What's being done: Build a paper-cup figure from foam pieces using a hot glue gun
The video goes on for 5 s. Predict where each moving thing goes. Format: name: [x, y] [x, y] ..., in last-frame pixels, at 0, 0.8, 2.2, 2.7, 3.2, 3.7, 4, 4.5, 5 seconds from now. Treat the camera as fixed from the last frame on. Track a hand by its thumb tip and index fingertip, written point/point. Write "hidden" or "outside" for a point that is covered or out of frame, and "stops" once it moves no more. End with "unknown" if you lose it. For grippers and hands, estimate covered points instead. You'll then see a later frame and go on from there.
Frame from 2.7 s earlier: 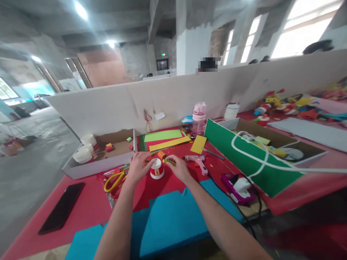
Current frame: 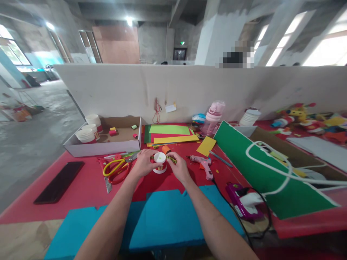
left hand: [161, 163]/[160, 154] [162, 164]/[160, 154] [171, 191]/[175, 186] [169, 191]/[173, 187] [170, 192]/[174, 189] [172, 188]/[175, 185] [171, 186]/[172, 187] [151, 144]/[153, 146] [154, 143]/[154, 142]
right hand: [168, 158]/[166, 156] [168, 159]/[166, 157] [162, 172]/[170, 181] [162, 170]/[169, 180] [163, 170]/[168, 179] [164, 167]/[169, 176] [167, 163]/[170, 172] stops

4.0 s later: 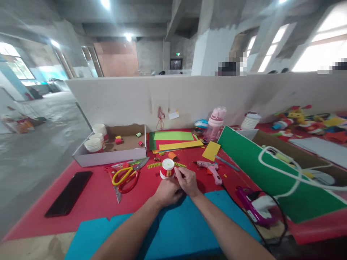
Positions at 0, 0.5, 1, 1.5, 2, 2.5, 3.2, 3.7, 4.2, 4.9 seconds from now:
short red-green folded spring: [157, 159] [157, 159] [157, 159] [157, 159] [156, 156] [163, 163] [171, 171] [161, 163] [148, 158] [158, 161]
left hand: [181, 192]/[182, 193] [158, 150]/[160, 152] [161, 149]/[160, 148] [152, 153]/[154, 152] [155, 156]/[158, 155] [165, 166]/[163, 162] [174, 173]/[176, 168] [166, 165]/[165, 161] [154, 160]/[153, 158] [158, 164]/[158, 161]
right hand: [176, 169]/[180, 178] [178, 167]/[181, 176] [178, 167]/[180, 176] [172, 174]/[175, 184] [173, 173]/[178, 183] [178, 168]/[175, 171] [174, 170]/[173, 167] [213, 165]/[215, 164] [209, 171]/[208, 170] [215, 171]/[208, 170]

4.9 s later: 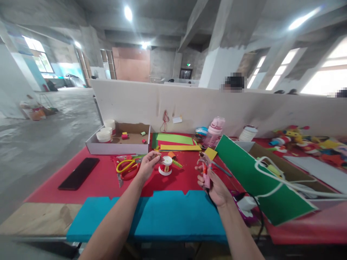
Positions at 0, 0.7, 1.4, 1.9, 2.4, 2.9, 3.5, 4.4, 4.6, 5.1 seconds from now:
pink hot glue gun: [206, 166] [189, 167] [187, 167] [187, 168] [196, 165] [202, 167] [207, 170] stops
short red-green folded spring: [159, 155] [165, 161] [166, 162] [166, 162] [162, 161] [160, 159] [162, 150] [169, 155] stops
left hand: [160, 157]/[160, 155] [164, 161]/[165, 160] [164, 161]/[165, 160] [164, 161]/[166, 160] [161, 159]/[163, 159] [159, 157]/[160, 156] [166, 153]/[164, 151] [168, 158]/[169, 158] stops
right hand: [207, 168]/[202, 167] [188, 172]/[186, 177] [185, 173]/[183, 173] [184, 173]/[184, 175] [192, 167]/[190, 171] unknown

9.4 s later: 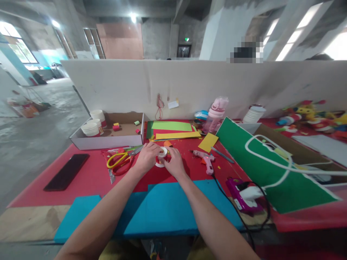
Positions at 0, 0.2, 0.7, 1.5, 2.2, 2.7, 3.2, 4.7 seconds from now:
left hand: [160, 153]/[163, 152] [160, 152]/[163, 152] [159, 152]/[162, 152] [158, 153]/[163, 151] [145, 151]/[154, 141] [140, 150]/[148, 143] [143, 151]/[151, 144] [155, 156]/[164, 152]
right hand: [160, 156]/[163, 147] [160, 156]/[163, 147] [160, 156]/[163, 147] [160, 156]/[163, 147] [178, 147]/[178, 141] [179, 147]/[176, 144] [164, 150]/[162, 146] [160, 150]/[159, 151]

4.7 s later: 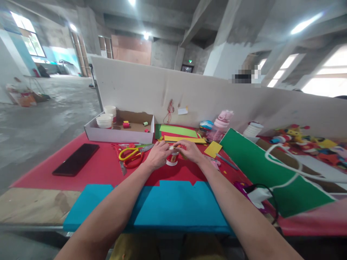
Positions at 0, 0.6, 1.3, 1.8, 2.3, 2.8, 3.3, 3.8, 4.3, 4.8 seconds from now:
left hand: [169, 153]/[177, 151] [168, 151]/[173, 149] [169, 152]/[173, 150] [169, 152]/[173, 150] [169, 152]/[173, 150] [168, 152]/[173, 150] [169, 152]/[174, 149] [162, 147]/[169, 143] [152, 144]/[158, 140] [151, 146]/[156, 141]
right hand: [175, 147]/[174, 148] [175, 148]/[174, 148] [174, 148]/[173, 148] [174, 147]/[173, 149] [174, 147]/[173, 149] [173, 147]/[173, 148] [174, 147]/[173, 148] [190, 141]/[186, 141] [199, 146]/[193, 157] [195, 147]/[191, 158]

